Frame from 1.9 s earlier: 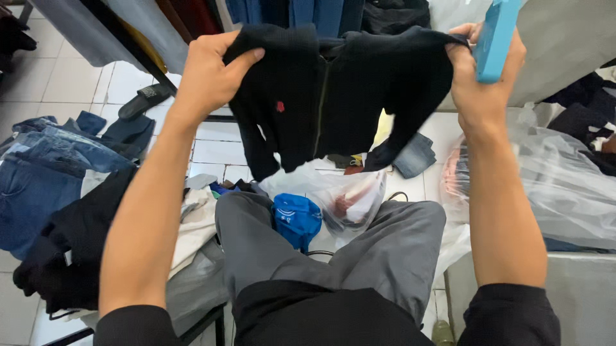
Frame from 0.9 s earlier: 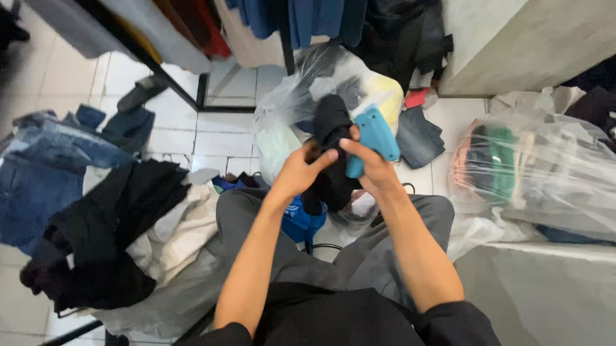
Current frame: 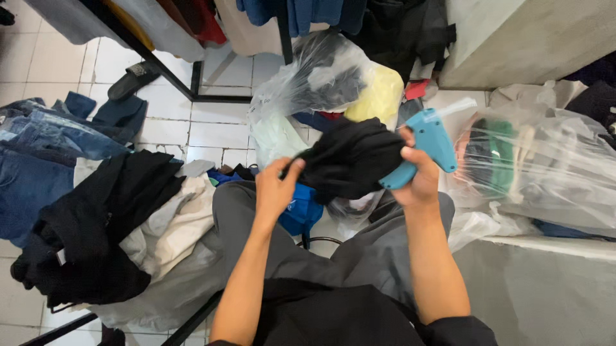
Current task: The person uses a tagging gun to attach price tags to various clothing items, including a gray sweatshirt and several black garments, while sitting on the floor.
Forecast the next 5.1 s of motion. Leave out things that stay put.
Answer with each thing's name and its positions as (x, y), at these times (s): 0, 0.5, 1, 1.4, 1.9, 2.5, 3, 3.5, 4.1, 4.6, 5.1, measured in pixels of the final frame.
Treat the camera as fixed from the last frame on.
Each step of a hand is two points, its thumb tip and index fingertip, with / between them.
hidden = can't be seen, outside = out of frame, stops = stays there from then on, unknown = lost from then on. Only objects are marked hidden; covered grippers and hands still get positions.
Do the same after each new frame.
black zip-up jacket with red logo: (351, 159) (352, 181) (328, 161) (323, 158) (275, 150) (278, 148) (277, 160) (233, 169) (270, 153) (306, 136) (304, 133)
blue tagging gun: (426, 144) (412, 130) (417, 128) (414, 123) (339, 162) (400, 159) (404, 159) (328, 171) (357, 159) (389, 155) (344, 176)
stack of white price tags: hidden hidden hidden (262, 178) (253, 184) (221, 189) hidden hidden (221, 182) (281, 167) (310, 176)
left hand: (304, 163)/(301, 163) (337, 182)/(332, 171) (269, 136)/(275, 154) (252, 137)/(290, 142) (234, 147)/(275, 144) (209, 166)/(210, 154) (239, 172)/(234, 161) (188, 180)/(198, 192) (209, 157)/(215, 148) (267, 136)/(278, 130) (303, 147)/(302, 138)
right hand: (404, 155)/(409, 148) (381, 149)/(389, 139) (384, 141)/(396, 136) (383, 138)/(397, 133) (316, 155)/(314, 156) (376, 164)/(381, 144) (366, 148)/(376, 159) (304, 179)/(316, 173) (331, 162)/(333, 146) (356, 149)/(368, 152) (314, 177)/(332, 179)

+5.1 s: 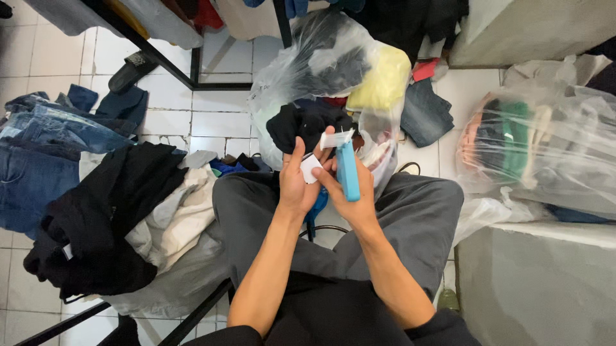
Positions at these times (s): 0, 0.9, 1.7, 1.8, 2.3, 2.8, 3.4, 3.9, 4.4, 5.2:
black zip-up jacket with red logo: (303, 123) (307, 139) (305, 156) (308, 155) (310, 154) (329, 177) (320, 170) stops
blue tagging gun: (346, 168) (341, 182) (354, 186) (359, 182) (366, 184) (368, 170) (366, 197) (364, 197) (363, 198) (364, 205)
stack of white price tags: (311, 169) (313, 175) (317, 188) (315, 188) (313, 184) hidden hidden hidden hidden hidden
single white price tag: hidden hidden hidden hidden (333, 189) (338, 179) (328, 175) (327, 175) (332, 177) (334, 181)
left hand: (303, 139)/(302, 129) (297, 146)/(299, 154) (306, 161)/(306, 164) (304, 162)/(304, 165) (304, 158)/(307, 160) (343, 179)/(340, 199) (328, 178)/(322, 206) (326, 180)/(322, 199) (329, 185)/(331, 185) (316, 179)/(319, 201)
right hand: (315, 170)/(334, 171) (324, 169)/(334, 178) (332, 184)/(342, 188) (331, 185)/(342, 189) (338, 184)/(350, 186) (337, 175)/(349, 173) (349, 188)/(339, 203) (348, 189)/(336, 201) (345, 191)/(345, 169) (340, 203)/(344, 167)

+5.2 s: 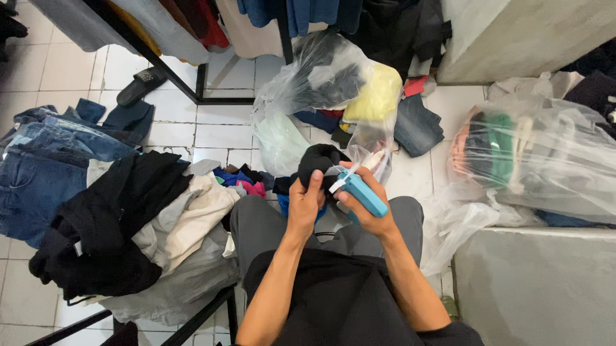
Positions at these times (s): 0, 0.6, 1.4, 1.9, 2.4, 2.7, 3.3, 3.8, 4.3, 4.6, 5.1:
black zip-up jacket with red logo: (321, 165) (320, 164) (317, 167) (301, 160) (318, 166) (339, 175) (349, 173) (337, 159) (342, 162) (344, 162) (345, 157)
blue tagging gun: (362, 193) (362, 198) (385, 179) (363, 179) (402, 162) (403, 160) (410, 150) (379, 172) (373, 184) stops
stack of white price tags: hidden (314, 206) (300, 204) (280, 197) hidden hidden hidden hidden (311, 163) (311, 167) (312, 168)
left hand: (317, 173)/(321, 193) (309, 168)/(310, 185) (305, 163)/(303, 164) (282, 160)/(282, 140) (280, 155)/(269, 147) (337, 175)/(322, 147) (351, 169)/(351, 162) (330, 136)/(333, 139) (337, 148)/(340, 152) stops
right hand: (340, 192)/(343, 160) (337, 205)/(338, 171) (375, 167)/(364, 159) (363, 167)/(347, 164) (413, 155)/(387, 129) (419, 149)/(390, 121) (426, 134)/(400, 113) (386, 161)/(359, 149) (370, 182)/(343, 171) stops

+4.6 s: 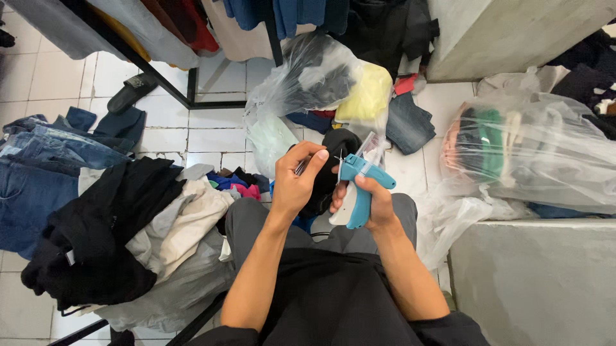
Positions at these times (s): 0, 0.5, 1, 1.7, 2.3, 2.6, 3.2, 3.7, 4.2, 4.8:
black zip-up jacket with red logo: (334, 161) (334, 156) (334, 157) (341, 156) (338, 169) (339, 169) (317, 177) (317, 171) (321, 169) (324, 170)
blue tagging gun: (361, 185) (362, 184) (358, 185) (359, 192) (362, 200) (366, 200) (360, 168) (354, 143) (354, 150) (359, 148)
stack of white price tags: (300, 167) (301, 168) (305, 172) (311, 177) (309, 179) (307, 179) (302, 148) (305, 162) (307, 172) (308, 175)
left hand: (326, 149)/(329, 152) (327, 149)/(330, 153) (325, 151)/(328, 154) (337, 164)/(336, 155) (345, 178)/(347, 167) (345, 178)/(347, 169) (336, 143)/(337, 134) (324, 128)/(329, 113) (325, 137)/(328, 125) (330, 141)/(332, 122)
right hand: (357, 181)/(332, 170) (357, 181)/(333, 170) (353, 176)/(334, 190) (362, 186)/(345, 192) (368, 199)/(348, 202) (367, 202)/(349, 204) (349, 161)/(343, 168) (346, 126)/(335, 141) (344, 133)/(337, 152) (348, 129)/(344, 152)

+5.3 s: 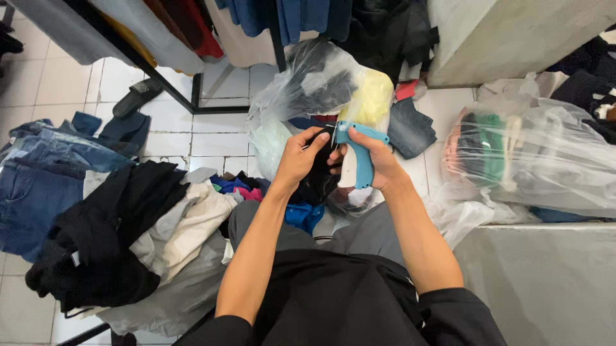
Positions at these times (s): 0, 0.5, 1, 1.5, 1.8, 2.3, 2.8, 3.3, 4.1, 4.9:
black zip-up jacket with red logo: (320, 171) (307, 155) (305, 154) (339, 164) (344, 150) (327, 140) (213, 181) (119, 250) (131, 252) (108, 257)
blue tagging gun: (360, 149) (389, 150) (355, 143) (390, 121) (435, 108) (375, 116) (291, 120) (323, 113) (143, 216) (99, 189)
stack of white price tags: (289, 169) (267, 162) hidden hidden hidden hidden hidden hidden hidden hidden
single white price tag: hidden (273, 119) (305, 122) (313, 132) (317, 137) (261, 164) (187, 201) (118, 227) (61, 249) (13, 265)
left hand: (329, 133)/(332, 132) (274, 121)/(275, 117) (298, 112)/(307, 107) (315, 179)/(318, 165) (286, 158)/(295, 146) (299, 155)/(296, 127) (175, 203)/(145, 183) (52, 297)/(2, 326) (108, 300)/(121, 293) (71, 287)/(55, 310)
right hand: (348, 128)/(342, 151) (381, 124)/(372, 143) (331, 161)/(339, 146) (370, 128)/(363, 111) (398, 104)/(409, 99) (342, 122)/(360, 111) (252, 118)/(249, 112) (305, 124)/(308, 131) (145, 223)/(152, 212) (112, 197)/(102, 189)

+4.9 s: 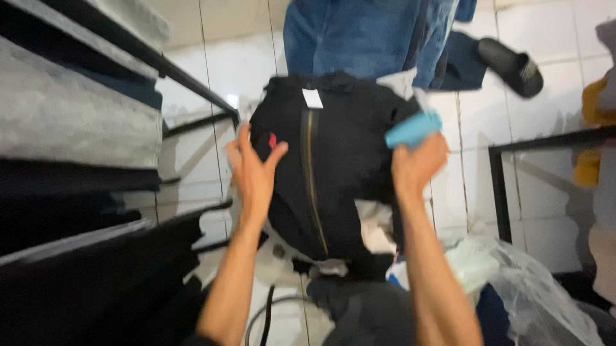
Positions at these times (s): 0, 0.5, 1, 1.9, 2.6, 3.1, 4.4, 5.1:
black zip-up jacket with red logo: (322, 168) (324, 163) (331, 153) (336, 136) (339, 132) stops
blue tagging gun: (414, 130) (350, 156) (358, 144) (359, 238) outside outside outside outside
single white price tag: (312, 98) (324, 79) (324, 79) (324, 79) (324, 79) hidden hidden hidden
left hand: (284, 148)/(255, 133) (315, 152)/(293, 122) (317, 130)/(300, 109) (333, 160)/(315, 122) (329, 190)/(308, 146) (449, 328)/(492, 296) outside outside
right hand: (402, 146)/(415, 137) (325, 156)/(355, 148) (336, 149)/(363, 145) (337, 232)/(345, 239) outside outside outside outside

